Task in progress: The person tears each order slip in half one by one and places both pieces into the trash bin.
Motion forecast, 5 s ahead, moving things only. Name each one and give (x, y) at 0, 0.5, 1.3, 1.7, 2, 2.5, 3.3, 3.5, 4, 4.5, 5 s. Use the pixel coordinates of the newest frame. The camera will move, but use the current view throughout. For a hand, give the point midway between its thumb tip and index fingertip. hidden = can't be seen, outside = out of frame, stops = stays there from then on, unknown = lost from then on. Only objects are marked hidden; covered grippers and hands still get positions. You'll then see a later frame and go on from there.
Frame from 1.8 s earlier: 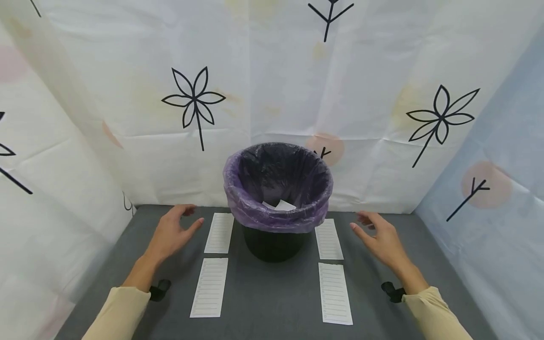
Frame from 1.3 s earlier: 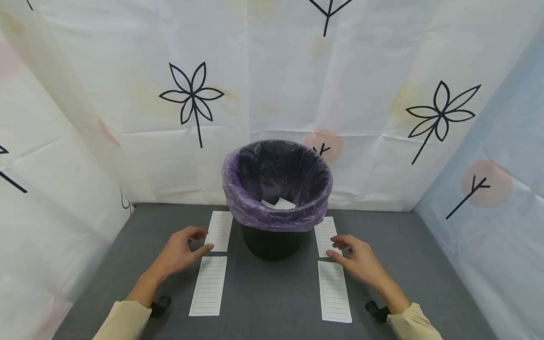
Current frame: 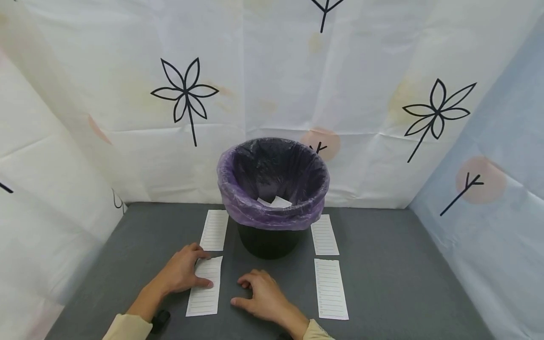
white lined order slip: (205, 286) (209, 281) (234, 273) (251, 274) (262, 277) (274, 275) (283, 275) (282, 275) (281, 271) (264, 263) (254, 248)
left hand: (209, 274) (214, 269) (233, 261) (239, 269) (248, 276) (269, 263) (282, 261) (281, 259) (280, 254) (267, 246) (254, 223)
right hand: (233, 295) (229, 287) (242, 284) (262, 272) (271, 267) (282, 263) (284, 261) (284, 261) (290, 257) (305, 248) (322, 212)

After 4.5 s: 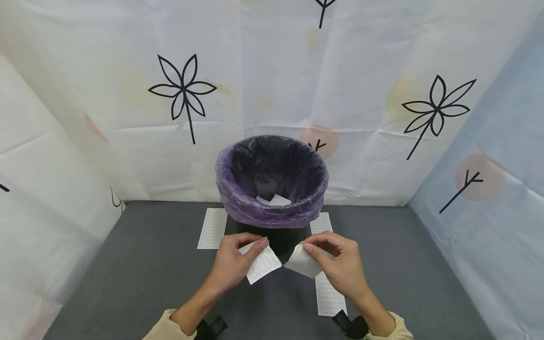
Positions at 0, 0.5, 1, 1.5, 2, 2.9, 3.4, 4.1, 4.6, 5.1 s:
white lined order slip: (263, 262) (252, 246) (252, 176) (253, 178) (273, 195) stops
white lined order slip: (329, 294) (329, 294) (329, 294) (329, 294) (329, 294) (329, 294) (329, 294) (331, 287) (329, 279) (328, 280)
left hand: (266, 244) (252, 221) (246, 153) (249, 155) (248, 156) (314, 251) (317, 266) (322, 269) (317, 267) (311, 272)
right hand: (304, 247) (321, 210) (303, 156) (295, 153) (299, 157) (335, 225) (333, 277) (333, 294) (334, 290) (336, 273)

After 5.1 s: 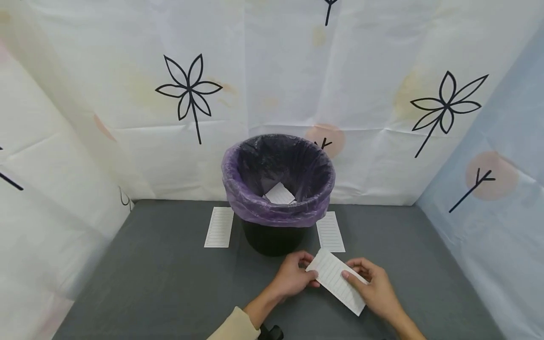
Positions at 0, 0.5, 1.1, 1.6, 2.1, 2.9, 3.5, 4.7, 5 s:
white lined order slip: (337, 280) (325, 281) (309, 267) (300, 257) (290, 252) (289, 248) (282, 236) (249, 184) (257, 175)
left hand: (318, 271) (317, 265) (304, 254) (297, 245) (290, 235) (287, 228) (278, 217) (245, 160) (252, 148)
right hand: (343, 272) (327, 268) (312, 255) (299, 247) (293, 239) (292, 232) (295, 223) (326, 170) (313, 152)

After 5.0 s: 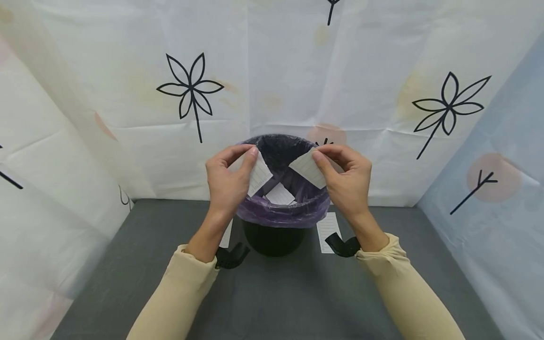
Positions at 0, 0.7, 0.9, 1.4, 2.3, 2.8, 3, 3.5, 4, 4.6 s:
white lined order slip: (226, 235) (226, 235) (226, 235) (226, 235) (218, 227) (215, 227) (212, 224) (197, 206) (188, 185) (284, 242)
left hand: (253, 147) (242, 153) (229, 164) (198, 198) (207, 229) (206, 232) (203, 231) (196, 210) (197, 192) (273, 249)
right hand: (314, 152) (310, 169) (314, 173) (331, 200) (319, 240) (315, 242) (313, 243) (308, 246) (305, 246) (311, 236)

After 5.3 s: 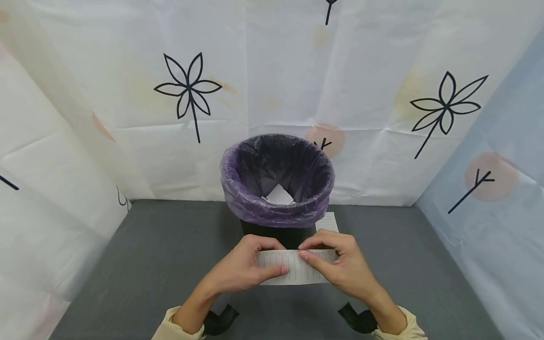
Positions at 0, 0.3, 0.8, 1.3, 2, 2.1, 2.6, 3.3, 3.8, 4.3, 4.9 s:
white lined order slip: (295, 267) (294, 265) (294, 265) (293, 265) (293, 265) (293, 265) (284, 257) (257, 216) (258, 172) hidden hidden
left hand: (289, 268) (291, 256) (291, 253) (290, 253) (291, 246) (291, 245) (284, 236) (253, 194) (252, 155) (251, 159) (253, 208)
right hand: (300, 255) (298, 254) (296, 254) (294, 254) (297, 250) (297, 250) (308, 243) (337, 204) (314, 154) (308, 164) (339, 191)

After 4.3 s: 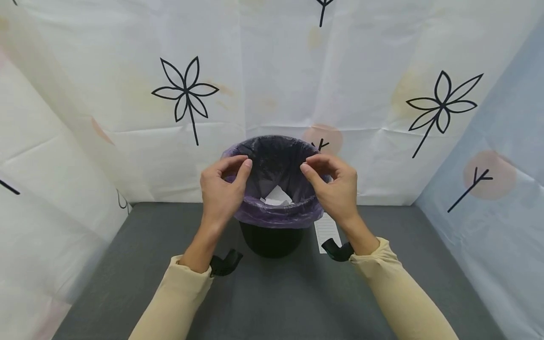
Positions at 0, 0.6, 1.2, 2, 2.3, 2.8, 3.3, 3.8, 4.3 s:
white lined order slip: (327, 232) (327, 232) (327, 232) (329, 238) (324, 259) (318, 287) (312, 290) (301, 276) (276, 265)
left hand: (247, 160) (249, 209) (272, 254) (294, 274) (299, 275) (305, 280) (299, 291) (296, 272) (283, 256)
right hand: (304, 165) (336, 191) (329, 235) (332, 250) (332, 270) (322, 290) (315, 285) (306, 272) (295, 256)

